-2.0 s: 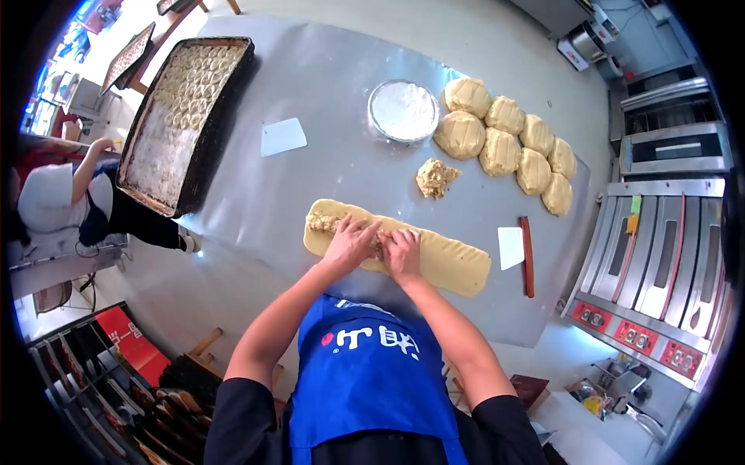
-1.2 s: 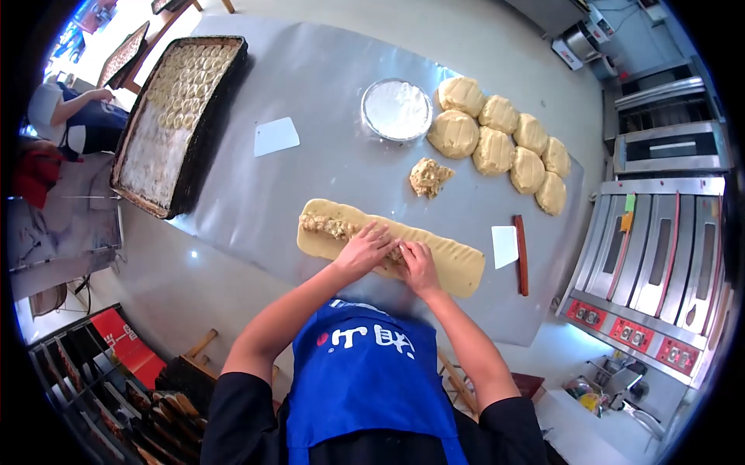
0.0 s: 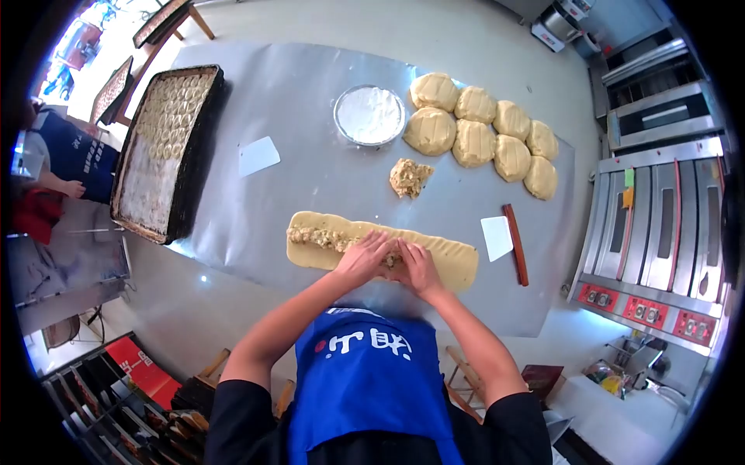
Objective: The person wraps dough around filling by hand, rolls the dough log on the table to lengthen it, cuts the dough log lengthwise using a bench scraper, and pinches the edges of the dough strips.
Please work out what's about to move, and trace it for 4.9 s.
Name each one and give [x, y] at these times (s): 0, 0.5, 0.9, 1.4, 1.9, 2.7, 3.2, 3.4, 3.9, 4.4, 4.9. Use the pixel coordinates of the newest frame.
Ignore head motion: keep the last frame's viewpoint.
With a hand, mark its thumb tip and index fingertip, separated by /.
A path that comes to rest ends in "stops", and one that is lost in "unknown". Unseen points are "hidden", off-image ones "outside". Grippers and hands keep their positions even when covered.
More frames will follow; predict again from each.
left hand: [385, 257]/[390, 243] [383, 273]/[379, 239] [346, 256]/[349, 233] [353, 257]/[361, 236] [365, 260]/[370, 236] [312, 248]/[314, 227] [294, 242]/[295, 219] [293, 242]/[295, 222] [297, 243]/[300, 223] [318, 252]/[323, 233] [325, 250]/[332, 234]
right hand: [400, 263]/[397, 248] [388, 272]/[396, 250] [370, 262]/[373, 240] [364, 256]/[364, 237] [375, 261]/[372, 243] [322, 250]/[319, 225] [309, 244]/[309, 222] [308, 248]/[306, 226] [306, 240]/[308, 221] [330, 248]/[332, 234] [339, 257]/[342, 240]

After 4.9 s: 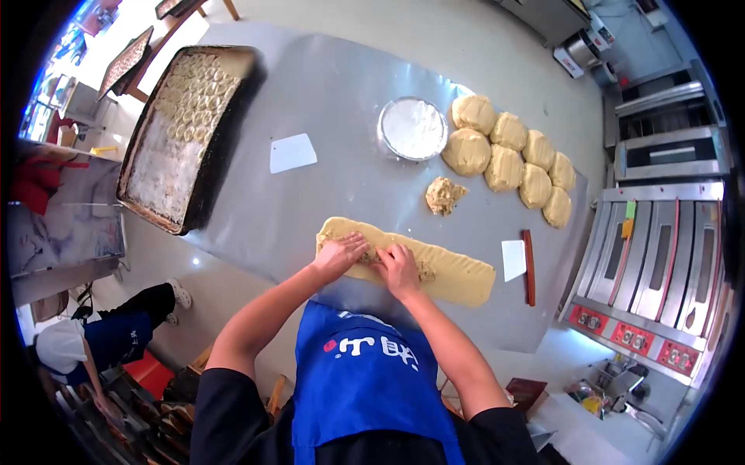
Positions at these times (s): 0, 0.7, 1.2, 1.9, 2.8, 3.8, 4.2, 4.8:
lump of chunky beige filling: [443, 195] [443, 195] [443, 195] [443, 195] [438, 194] [444, 273] [441, 269] [462, 282]
left hand: [357, 258]/[366, 243] [383, 266]/[381, 258] [400, 267]/[397, 261] [409, 274]/[415, 262] [351, 270]/[351, 256] [433, 288]/[439, 263] [446, 288]/[450, 256] [445, 287]/[453, 272]
right hand: [373, 267]/[377, 251] [388, 264]/[388, 255] [393, 267]/[395, 258] [414, 275]/[419, 263] [424, 206]/[435, 176] [444, 288]/[455, 260] [446, 278]/[449, 265] [467, 291]/[470, 279]

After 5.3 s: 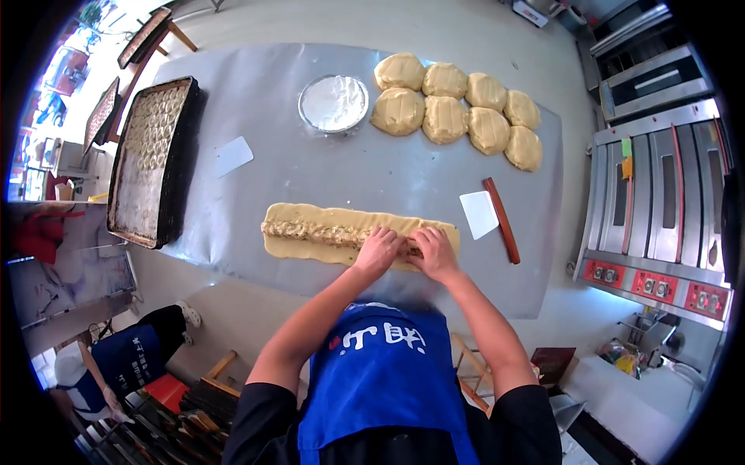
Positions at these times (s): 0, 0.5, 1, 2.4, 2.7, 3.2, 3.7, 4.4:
lump of chunky beige filling: [409, 246] [396, 244] [388, 245] [424, 251] [430, 248] [439, 251] [440, 250] [432, 250]
left hand: [399, 253]/[403, 239] [376, 250]/[381, 233] [376, 248]/[380, 232] [411, 257]/[419, 231] [419, 251]/[424, 236] [423, 259]/[431, 240] [429, 263]/[434, 239] [422, 256]/[431, 235]
right hand: [408, 254]/[408, 231] [400, 253]/[400, 238] [390, 249]/[392, 228] [429, 262]/[432, 238] [439, 254]/[439, 238] [450, 255]/[450, 242] [456, 263]/[461, 246] [442, 254]/[443, 238]

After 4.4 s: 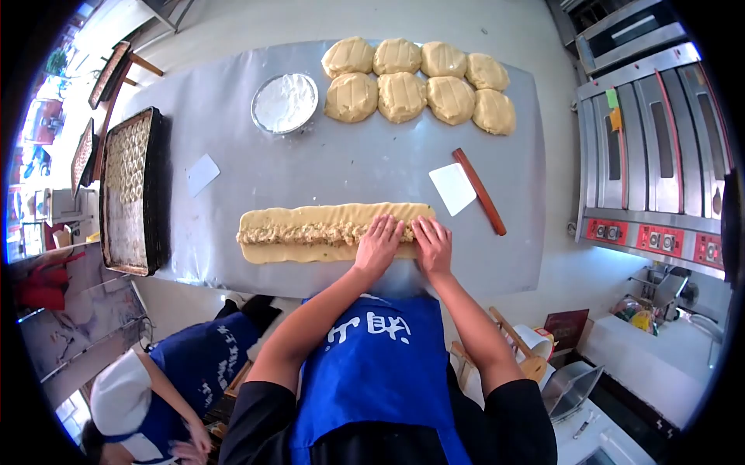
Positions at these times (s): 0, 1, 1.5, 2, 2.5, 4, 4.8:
lump of chunky beige filling: [405, 234] [396, 230] [393, 230] [401, 229] [390, 230] [384, 227] [383, 231]
left hand: [397, 242]/[401, 219] [385, 241]/[388, 221] [387, 244]/[386, 222] [393, 247]/[393, 218] [384, 263]/[375, 223] [334, 243]/[339, 225] [360, 242]/[364, 220]
right hand: [417, 237]/[414, 220] [406, 232]/[405, 221] [399, 241]/[398, 220] [405, 240]/[413, 214] [378, 261]/[377, 230] [350, 244]/[345, 222] [373, 242]/[371, 220]

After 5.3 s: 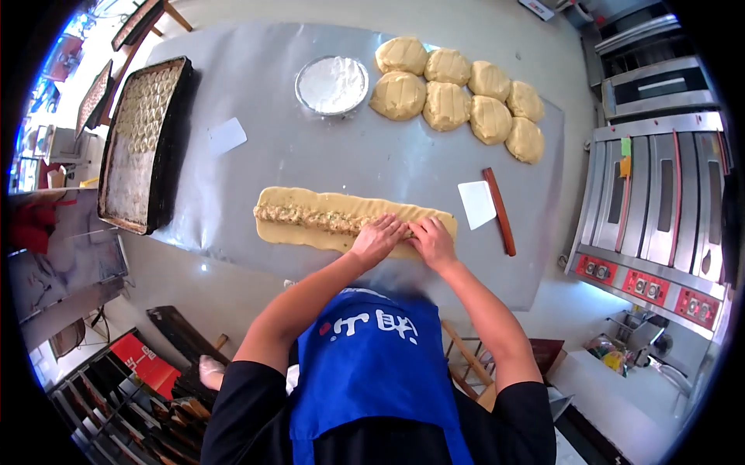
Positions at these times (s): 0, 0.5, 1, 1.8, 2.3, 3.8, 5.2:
lump of chunky beige filling: [410, 231] [420, 233] [430, 239] [434, 239] [435, 238] [430, 237] [407, 231]
left hand: [397, 240]/[406, 222] [410, 240]/[416, 223] [423, 241]/[431, 224] [436, 244]/[445, 225] [446, 264]/[453, 230] [424, 263]/[423, 224] [256, 248]/[245, 233]
right hand: [408, 243]/[410, 224] [424, 240]/[428, 223] [431, 248]/[437, 226] [449, 248]/[452, 235] [446, 259]/[463, 238] [431, 260]/[445, 232] [341, 241]/[365, 215]

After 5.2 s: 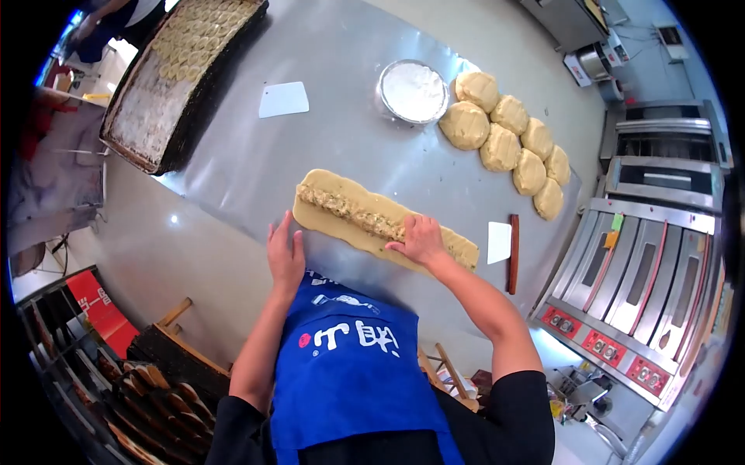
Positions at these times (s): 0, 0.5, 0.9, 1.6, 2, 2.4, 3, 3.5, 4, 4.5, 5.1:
left hand: [298, 231]/[290, 212] [265, 228]/[260, 213] [250, 225]/[245, 211] [292, 199]/[292, 183] [303, 196]/[303, 180] [312, 205]/[321, 190] [335, 237]/[333, 200] [335, 253]/[327, 217] [327, 246]/[322, 218] [333, 253]/[337, 228] [354, 263]/[356, 240]
right hand: [383, 246]/[410, 227] [351, 233]/[380, 214] [325, 220]/[354, 201] [334, 211]/[353, 191] [314, 235]/[332, 202] [315, 236]/[326, 203] [335, 244]/[350, 210] [343, 251]/[361, 215] [338, 263]/[347, 229] [371, 281]/[384, 250] [438, 302]/[453, 284]

